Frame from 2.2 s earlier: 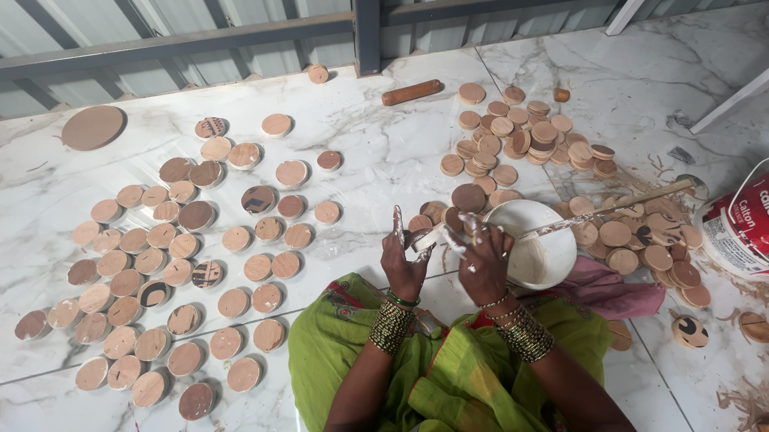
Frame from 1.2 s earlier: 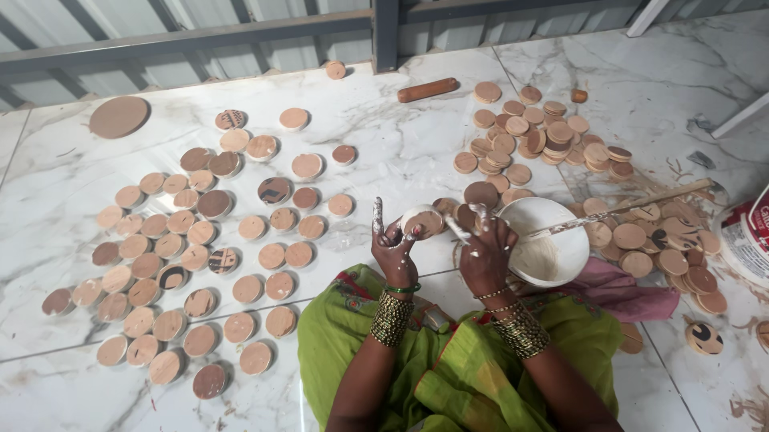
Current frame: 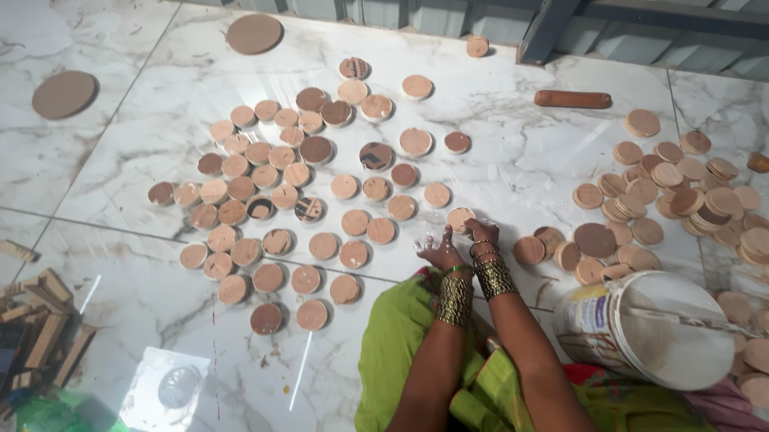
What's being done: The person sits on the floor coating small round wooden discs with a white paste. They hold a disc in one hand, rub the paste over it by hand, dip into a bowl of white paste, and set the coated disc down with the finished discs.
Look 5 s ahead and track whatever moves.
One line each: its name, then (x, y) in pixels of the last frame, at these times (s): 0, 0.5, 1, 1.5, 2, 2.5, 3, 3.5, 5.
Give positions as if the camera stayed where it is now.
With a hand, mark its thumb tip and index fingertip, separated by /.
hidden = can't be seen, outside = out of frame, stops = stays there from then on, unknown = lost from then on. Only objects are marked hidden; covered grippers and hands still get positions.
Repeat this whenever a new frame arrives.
light wooden disc with white-coated rim: (460, 220) (446, 166) stops
brown wooden disc: (529, 251) (529, 251) (550, 240) (525, 248) (556, 295) (581, 329) outside outside outside
tan wooden disc: hidden hidden hidden hidden (544, 238) (544, 238) (544, 238) (544, 238) (503, 237)
left hand: (447, 219)/(420, 234) (451, 232)/(418, 236) (464, 226)/(427, 218) (510, 238)/(506, 227) (520, 268)/(524, 256) (525, 275)/(525, 257) (475, 248)/(465, 220) (509, 256)/(510, 224) (504, 236)/(506, 226)
right hand: (455, 202)/(461, 208) (443, 157)/(488, 161) (505, 244)/(511, 209) (494, 247)/(537, 207) (541, 279)/(585, 250) (554, 298)/(587, 280) (721, 396)/(732, 397) (723, 356)/(744, 370) (600, 302)/(589, 299)

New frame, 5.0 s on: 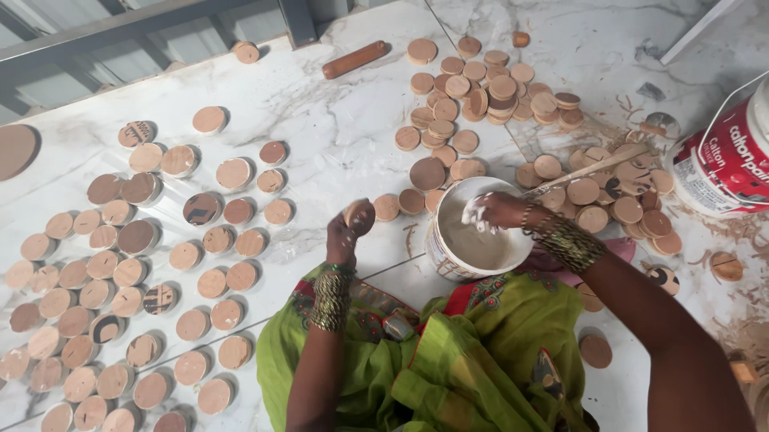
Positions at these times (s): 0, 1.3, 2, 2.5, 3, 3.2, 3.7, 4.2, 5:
tan wooden disc: (358, 215) (381, 221) stops
left hand: (367, 210)/(367, 199) (393, 215)/(380, 205) (393, 213)/(388, 206) (391, 214)/(386, 203) (387, 213)/(379, 203) (383, 214)/(375, 203) (382, 214)/(371, 202) (384, 215)/(376, 201) (381, 218)/(376, 207)
right hand: (473, 216)/(466, 218) (406, 228)/(405, 207) (397, 225)/(396, 211) (394, 232)/(396, 212) (390, 240)/(391, 233) (402, 233)/(402, 214) (400, 232)/(399, 219) (397, 238)/(394, 229) (405, 233)/(399, 220)

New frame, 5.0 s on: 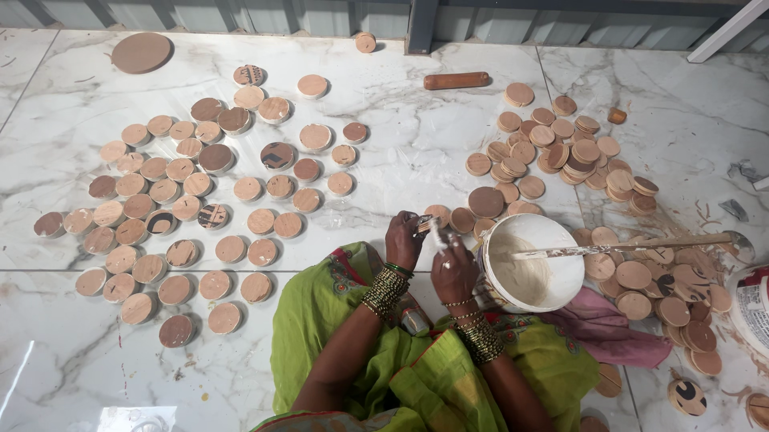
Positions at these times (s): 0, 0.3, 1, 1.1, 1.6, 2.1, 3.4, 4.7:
left hand: (424, 227)/(424, 215) (426, 228)/(424, 216) (429, 229)/(436, 220) (431, 231)/(437, 220) (431, 231)/(435, 220) (429, 232)/(438, 222) (424, 222)/(413, 210) (434, 230)/(426, 213)
right hand: (441, 250)/(440, 236) (440, 252)/(436, 230) (449, 242)/(449, 231) (450, 247)/(452, 232) (451, 249)/(457, 228) (453, 254)/(454, 234) (454, 254)/(457, 249) (490, 264)/(490, 275)

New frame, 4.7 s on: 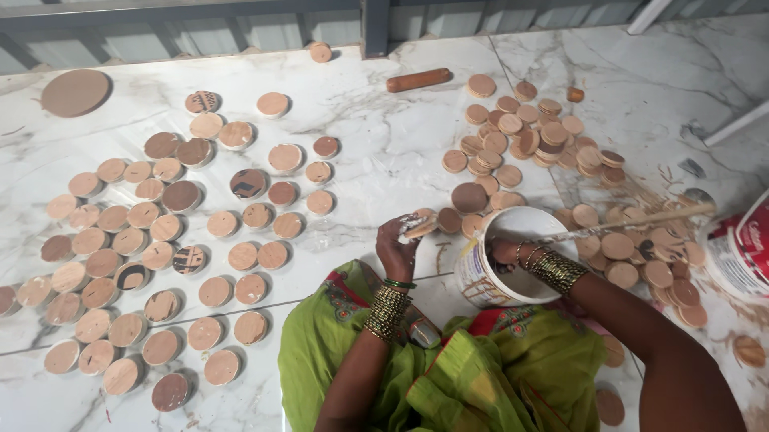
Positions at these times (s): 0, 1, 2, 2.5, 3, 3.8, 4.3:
right hand: (480, 256)/(482, 267) (463, 240)/(455, 230) (426, 248)/(438, 225) (425, 252)/(426, 238) (425, 254)/(430, 236) (418, 261)/(421, 259) (423, 256)/(428, 254)

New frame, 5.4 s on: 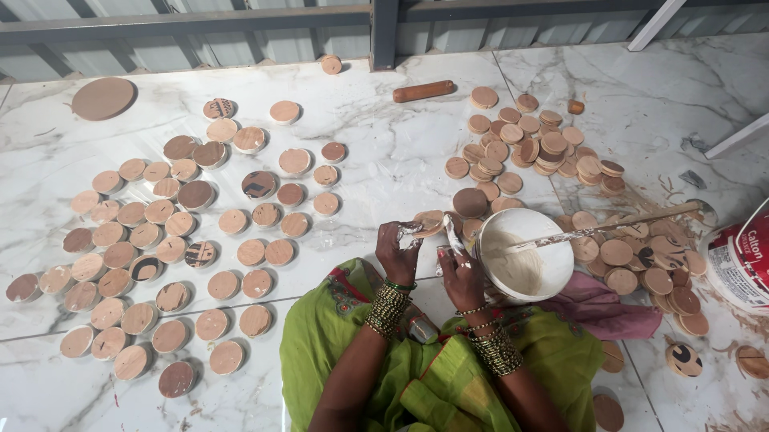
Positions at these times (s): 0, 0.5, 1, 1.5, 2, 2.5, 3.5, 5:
tan wooden disc: (425, 229) (419, 230) (444, 238) (650, 423) hidden hidden hidden hidden
tan wooden disc: (425, 218) (425, 218) (425, 218) (425, 218) (426, 222) (429, 203) (438, 226) (419, 232)
left hand: (420, 235)/(410, 224) (417, 236)/(400, 217) (439, 243)/(418, 211) (425, 239)/(422, 207) (425, 239)/(433, 213) (430, 222)/(431, 198) (434, 234)/(428, 220) (426, 242)/(417, 228)
right hand: (441, 251)/(445, 247) (438, 258)/(444, 247) (469, 252)/(485, 226) (667, 400)/(705, 411) (602, 310)/(611, 301) (497, 293)/(491, 290) (525, 238)/(519, 231) (426, 266)/(429, 252)

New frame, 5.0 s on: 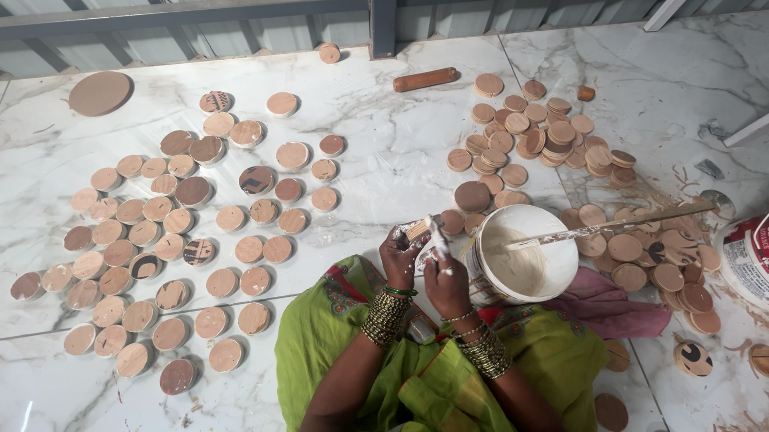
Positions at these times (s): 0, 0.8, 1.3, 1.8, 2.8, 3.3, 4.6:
right hand: (427, 261)/(431, 246) (428, 266)/(430, 252) (428, 266)/(427, 257) (431, 263)/(433, 254) (444, 256)/(446, 235) (450, 253)/(451, 238) (422, 268)/(426, 272)

